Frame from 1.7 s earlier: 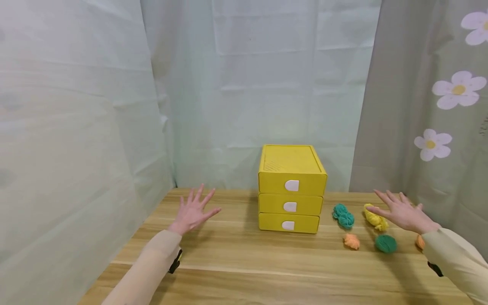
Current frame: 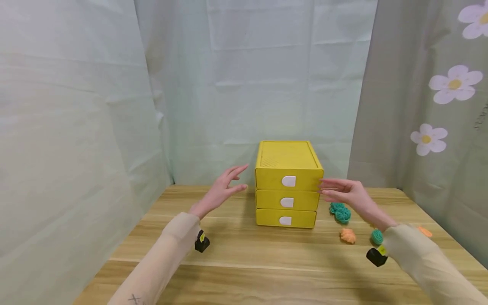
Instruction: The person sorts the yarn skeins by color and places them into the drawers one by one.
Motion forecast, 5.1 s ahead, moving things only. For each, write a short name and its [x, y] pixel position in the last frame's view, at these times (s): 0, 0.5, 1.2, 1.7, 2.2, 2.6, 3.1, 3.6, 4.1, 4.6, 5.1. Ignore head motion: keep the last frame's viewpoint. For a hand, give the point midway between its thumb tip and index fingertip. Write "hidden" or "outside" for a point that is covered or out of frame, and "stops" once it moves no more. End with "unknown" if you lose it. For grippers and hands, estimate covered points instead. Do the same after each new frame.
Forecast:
left hand: [238, 176] [242, 169] [245, 159] [249, 158] stops
right hand: [316, 188] [304, 185] [295, 184] [291, 183] [290, 182] [289, 182] [289, 180] [289, 180] [290, 182] [291, 185] [291, 186]

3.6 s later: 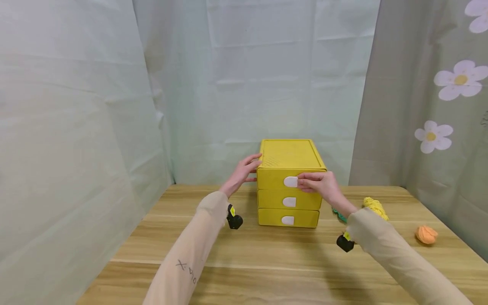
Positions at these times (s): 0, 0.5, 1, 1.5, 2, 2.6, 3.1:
right hand: [291, 180] [292, 182] [293, 184] [293, 186] [294, 189] stops

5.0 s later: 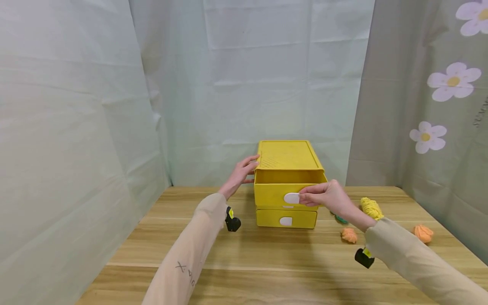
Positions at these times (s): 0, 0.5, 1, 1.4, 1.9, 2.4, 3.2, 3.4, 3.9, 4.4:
right hand: [293, 197] [302, 195] [319, 185] [333, 175] [350, 177] [363, 184] [373, 200] [372, 204] [368, 208] [368, 212]

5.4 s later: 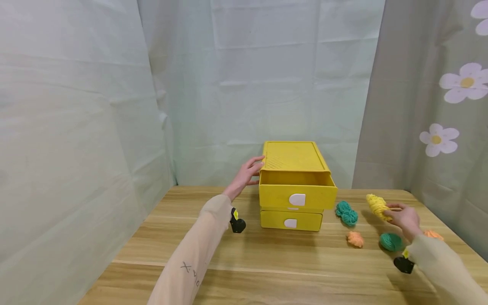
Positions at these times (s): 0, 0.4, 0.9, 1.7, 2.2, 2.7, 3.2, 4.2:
yellow yarn skein: [379, 208] [371, 206] [369, 199] [361, 183] [352, 173] [340, 167] [321, 169] [299, 177]
right hand: [378, 211] [371, 210] [372, 200] [366, 184] [356, 174] [344, 168] [324, 168] [303, 170]

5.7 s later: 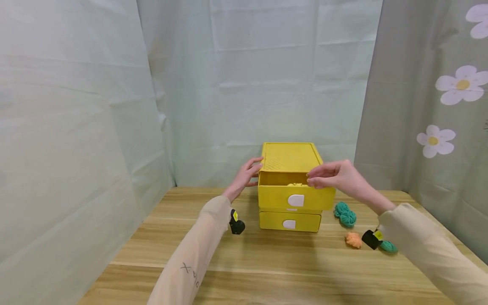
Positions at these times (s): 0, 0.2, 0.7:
right hand: [304, 180] [303, 185] [302, 195]

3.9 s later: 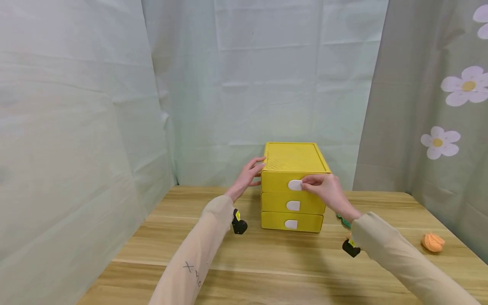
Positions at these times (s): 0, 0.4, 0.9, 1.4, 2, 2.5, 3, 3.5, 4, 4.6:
right hand: [293, 185] [293, 185] [294, 185] [298, 193] [295, 202] [293, 205] [292, 206] [292, 206] [293, 209] [294, 214]

